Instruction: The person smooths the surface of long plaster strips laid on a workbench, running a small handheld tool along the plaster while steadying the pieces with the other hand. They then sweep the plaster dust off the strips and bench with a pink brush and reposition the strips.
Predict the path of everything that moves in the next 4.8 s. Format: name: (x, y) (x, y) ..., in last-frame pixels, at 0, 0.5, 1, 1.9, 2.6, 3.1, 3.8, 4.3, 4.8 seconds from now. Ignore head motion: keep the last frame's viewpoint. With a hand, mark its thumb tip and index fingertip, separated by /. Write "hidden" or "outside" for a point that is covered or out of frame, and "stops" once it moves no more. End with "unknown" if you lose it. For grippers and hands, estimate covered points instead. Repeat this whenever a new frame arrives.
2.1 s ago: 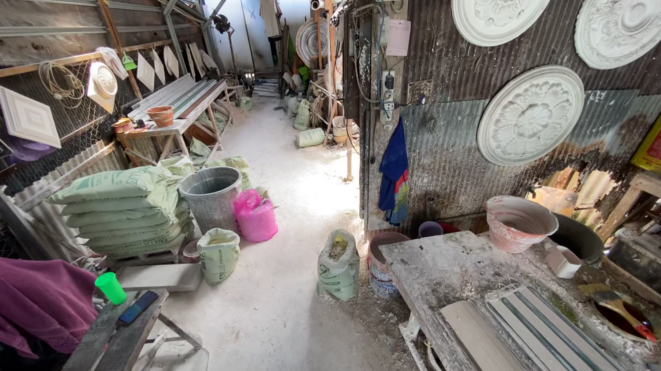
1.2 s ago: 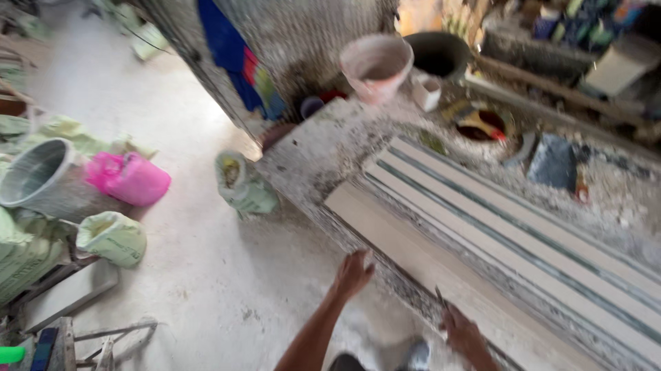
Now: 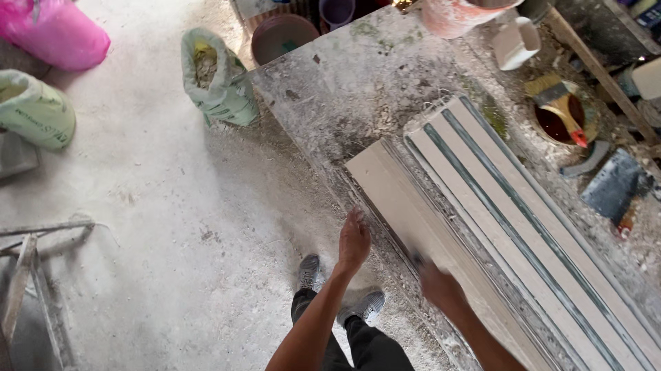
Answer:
small metal scraper with a pale handle: (420, 263) (450, 296) (374, 209) outside outside outside outside outside outside
left hand: (363, 222)/(356, 202) (380, 224)/(381, 203) (361, 192)/(364, 170) (426, 297)/(439, 260) (420, 275)/(425, 248) outside/(520, 341) outside outside outside
right hand: (417, 270)/(424, 268) (443, 298)/(450, 296) (383, 229)/(389, 216) outside outside outside outside outside outside

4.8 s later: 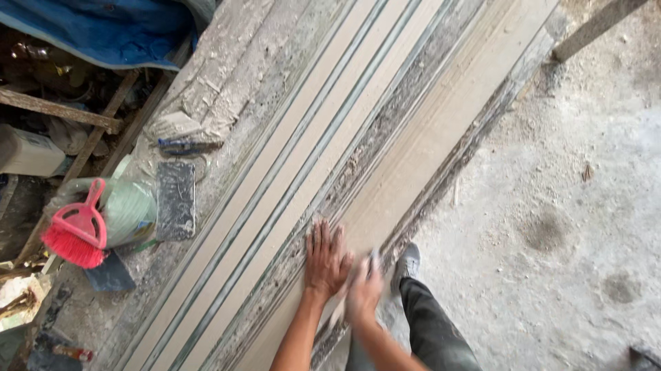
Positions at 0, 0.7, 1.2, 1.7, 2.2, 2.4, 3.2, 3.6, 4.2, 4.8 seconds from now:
small metal scraper with a pale handle: (362, 274) (356, 285) (373, 269) (385, 248) (439, 170) (475, 125) (416, 205) (479, 119) (474, 133) (474, 144)
left hand: (351, 254)/(338, 226) (355, 247)/(348, 219) (352, 244)/(351, 220) (352, 244)/(352, 222) (360, 229)/(358, 211) (381, 197)/(378, 179) (403, 171)/(401, 151) (404, 173)/(403, 154) (408, 168)/(408, 152) (409, 163)/(409, 149)
right hand: (376, 241)/(388, 229) (352, 275)/(367, 270) (372, 255)/(375, 254) (382, 237)/(402, 235) (443, 150)/(437, 156) (479, 100)/(473, 108) (430, 174)/(435, 167) (478, 102)/(470, 110) (486, 107)/(472, 117) (485, 122)/(472, 130)

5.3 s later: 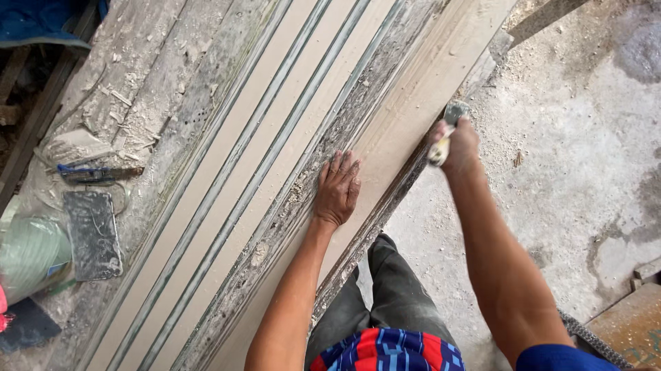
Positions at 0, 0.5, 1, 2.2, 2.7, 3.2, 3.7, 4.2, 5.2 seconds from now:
small metal scraper with a pale handle: (444, 136) (413, 178) (390, 202) (364, 216) (377, 193) (436, 110) outside (444, 12) outside
left hand: (357, 180)/(358, 161) (353, 183)/(354, 162) (348, 187)/(348, 166) (341, 188)/(343, 167) (349, 189)/(345, 164) (351, 188)/(341, 166) (395, 126)/(374, 105) (393, 109)/(372, 96) (329, 127)/(302, 172)
right hand: (464, 117)/(441, 118) (425, 163)/(411, 172) (391, 197)/(392, 191) (364, 208)/(377, 196) (376, 187)/(377, 184) (435, 95)/(431, 101) outside (443, 21)/(416, 18) outside

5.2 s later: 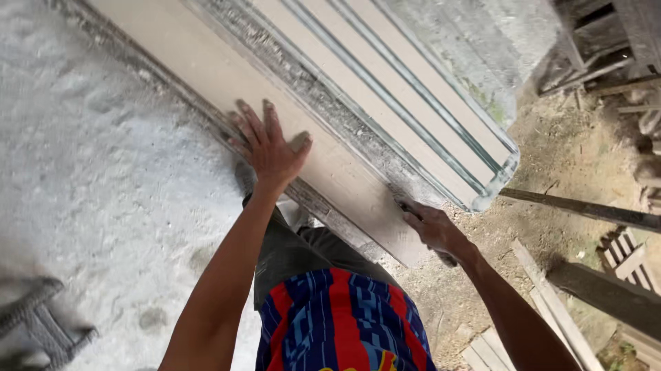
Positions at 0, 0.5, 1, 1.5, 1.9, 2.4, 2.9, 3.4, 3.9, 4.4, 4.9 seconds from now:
small metal scraper with a pale handle: (421, 225) (350, 148) (353, 146) (406, 199) (321, 113) (296, 86) (472, 237) (438, 207) (381, 153) (440, 200) (334, 99)
left hand: (311, 135)/(270, 100) (312, 154)/(266, 97) (315, 155)/(270, 97) (318, 155)/(268, 97) (303, 133)/(245, 79) (290, 118)/(222, 67) (289, 121)/(221, 67) (289, 124)/(223, 71) (292, 119)/(222, 65) stops
right hand: (415, 219)/(410, 206) (330, 137)/(330, 128) (334, 137)/(336, 128) (386, 189)/(387, 178) (298, 99)/(297, 95) (271, 63)/(285, 91) (454, 220)/(460, 228) (429, 200)/(434, 206) (366, 136)/(372, 152) (448, 211)/(452, 206) (315, 87)/(314, 86)

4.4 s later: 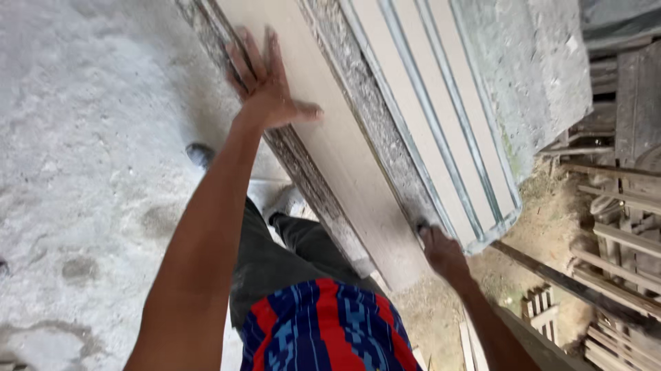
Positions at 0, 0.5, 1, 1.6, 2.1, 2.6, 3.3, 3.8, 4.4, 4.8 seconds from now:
small metal scraper with a pale handle: (428, 235) (368, 109) (441, 247) (414, 221) (407, 195) (367, 87) (346, 35) (344, 10) (327, 28) (373, 126)
left hand: (322, 115)/(269, 29) (321, 115)/(267, 30) (323, 113)/(269, 30) (324, 118)/(271, 34) (325, 119)/(274, 38) (333, 119)/(286, 43) (340, 122)/(289, 47) (339, 119)/(290, 48) (277, 8)/outside (276, 11)/outside
right hand: (433, 248)/(436, 243) (354, 90)/(352, 89) (433, 240)/(430, 227) (406, 204)/(403, 207) (397, 173)/(398, 188) (346, 61)/(352, 85) (324, 7)/(335, 13) outside/(326, 2) (313, 6)/(328, 28) (363, 120)/(369, 111)

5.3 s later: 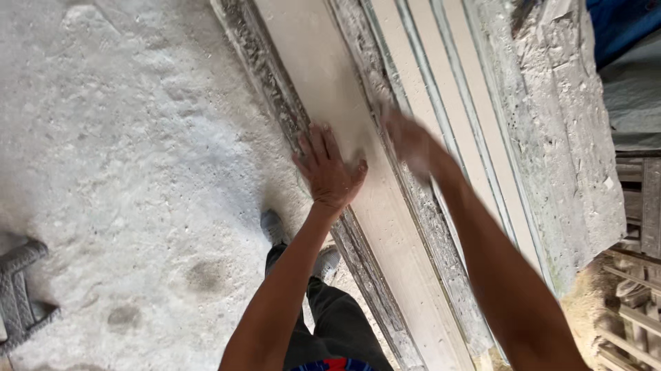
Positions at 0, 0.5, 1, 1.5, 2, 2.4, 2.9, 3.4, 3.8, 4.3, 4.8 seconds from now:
small metal scraper with a pale handle: (405, 142) (429, 261) (406, 187) (358, 94) (373, 123) (375, 122) (367, 56) (400, 145) (401, 133) (375, 43) (440, 239)
left hand: (363, 154)/(322, 124) (329, 91)/(294, 64) (333, 98)/(299, 71) (336, 106)/(302, 80) (337, 118)/(308, 93) (341, 113)/(311, 87) (339, 105)/(312, 76) (343, 102)/(315, 72) (343, 101)/(314, 71) (344, 97)/(313, 67) (347, 102)/(319, 72)
right hand: (388, 117)/(382, 104) (410, 238)/(410, 227) (380, 148)/(374, 153) (335, 44)/(332, 70) (345, 95)/(339, 83) (348, 97)/(353, 88) (335, 14)/(337, 41) (391, 110)/(382, 135) (391, 101)/(376, 117) (363, 2)/(356, 25) (438, 226)/(436, 233)

